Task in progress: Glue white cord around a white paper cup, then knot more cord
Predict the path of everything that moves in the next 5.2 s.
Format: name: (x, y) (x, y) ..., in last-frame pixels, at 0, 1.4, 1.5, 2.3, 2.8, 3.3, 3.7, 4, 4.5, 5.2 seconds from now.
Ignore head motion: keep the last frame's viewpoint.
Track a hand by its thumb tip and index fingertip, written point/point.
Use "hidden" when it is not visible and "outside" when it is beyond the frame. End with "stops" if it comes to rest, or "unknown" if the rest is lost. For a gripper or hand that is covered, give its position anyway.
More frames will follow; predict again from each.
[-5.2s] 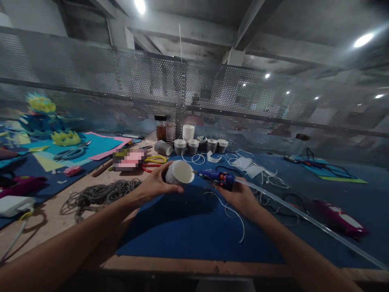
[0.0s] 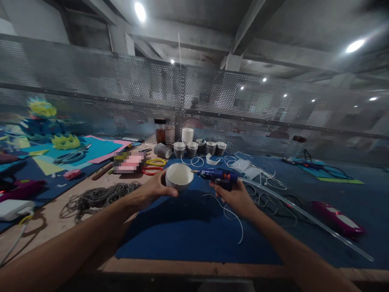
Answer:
white paper cup: (179, 177) (178, 177) (180, 179) (183, 191) (183, 190) (183, 192) (183, 192) (183, 191) (182, 187) (183, 182)
left hand: (179, 194)/(185, 170) (180, 191)/(183, 171) (180, 194)/(185, 173) (174, 205)/(191, 182) (174, 206)/(192, 183) (173, 208)/(192, 183) (174, 208)/(192, 182) (176, 207)/(192, 178) (176, 201)/(190, 177) (177, 178)/(190, 176)
right hand: (211, 185)/(212, 188) (209, 187)/(211, 191) (211, 183)/(214, 191) (210, 183)/(214, 195) (210, 184)/(213, 193) (211, 184)/(214, 196) (210, 185)/(213, 196) (210, 188)/(212, 192) stops

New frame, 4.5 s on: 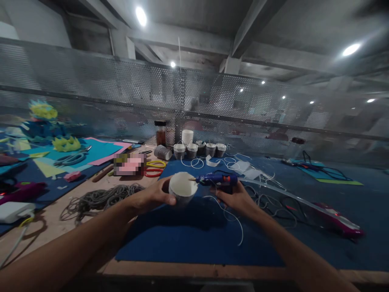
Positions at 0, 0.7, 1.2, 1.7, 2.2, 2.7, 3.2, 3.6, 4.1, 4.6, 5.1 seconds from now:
white paper cup: (182, 189) (183, 184) (185, 177) (187, 180) (187, 181) (186, 180) (186, 178) (185, 178) (186, 179) (186, 182) (186, 182)
blue hot glue gun: (221, 179) (224, 174) (225, 163) (224, 169) (224, 171) (224, 173) stops
left hand: (176, 203)/(191, 178) (178, 179)/(190, 178) (187, 190)/(196, 172) (186, 193)/(195, 175) (185, 194)/(193, 175) (184, 193)/(192, 173) (183, 192)/(190, 172) (184, 190)/(190, 171) (183, 193)/(190, 175) stops
right hand: (211, 190)/(213, 194) (212, 181)/(214, 193) (216, 169)/(213, 180) (215, 174)/(214, 185) (213, 177)/(216, 191) (212, 180)/(217, 187) (214, 182)/(213, 182) (214, 182)/(213, 182) (214, 181)/(215, 184) (213, 182)/(216, 188) (213, 181)/(213, 184)

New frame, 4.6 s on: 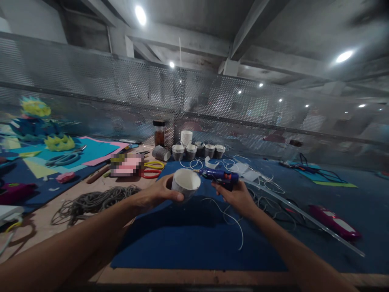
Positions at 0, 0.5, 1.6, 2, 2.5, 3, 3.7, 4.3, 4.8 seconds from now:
white paper cup: (185, 184) (185, 185) (185, 183) (188, 185) (187, 187) (189, 190) stops
blue hot glue gun: (222, 177) (222, 177) (224, 178) (224, 177) (221, 179) (219, 184) stops
left hand: (183, 199)/(191, 179) (182, 199)/(191, 179) (180, 194)/(191, 177) (179, 181)/(192, 179) (181, 191)/(195, 183) (183, 191)/(195, 188) (180, 193)/(195, 190) (182, 193)/(197, 191) (180, 192)/(194, 189)
right hand: (213, 184)/(216, 190) (214, 184)/(213, 186) (214, 185)/(214, 187) (214, 183)/(214, 182) (213, 190)/(215, 185) (215, 190)/(217, 191) (215, 194)/(218, 192) (215, 192)/(220, 193) (216, 191)/(221, 193)

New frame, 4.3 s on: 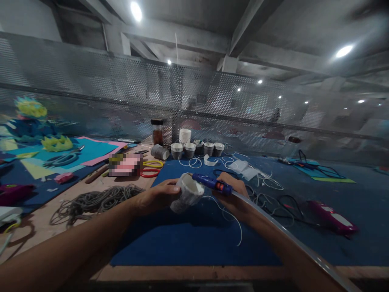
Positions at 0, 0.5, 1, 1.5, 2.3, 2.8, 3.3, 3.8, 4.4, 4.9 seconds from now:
white paper cup: (187, 192) (187, 191) (187, 190) (186, 189) (186, 187) (185, 185) (183, 182) (182, 180) stops
blue hot glue gun: (216, 184) (216, 184) (217, 184) (217, 183) (217, 182) (217, 182) (218, 181) (219, 178) (220, 174) (221, 173)
left hand: (180, 191)/(195, 189) (178, 190)/(193, 187) (179, 189)/(193, 186) (179, 189)/(193, 186) (178, 187)/(192, 183) (177, 186)/(191, 181) (176, 187)/(190, 178) (177, 184)/(189, 175) stops
right hand: (214, 190)/(219, 190) (215, 188)/(219, 190) (216, 188)/(221, 190) (216, 188)/(221, 190) (217, 187)/(222, 189) (218, 187)/(223, 189) (219, 187)/(224, 189) (217, 184)/(219, 185) (212, 180)/(210, 177) (212, 181)/(212, 183)

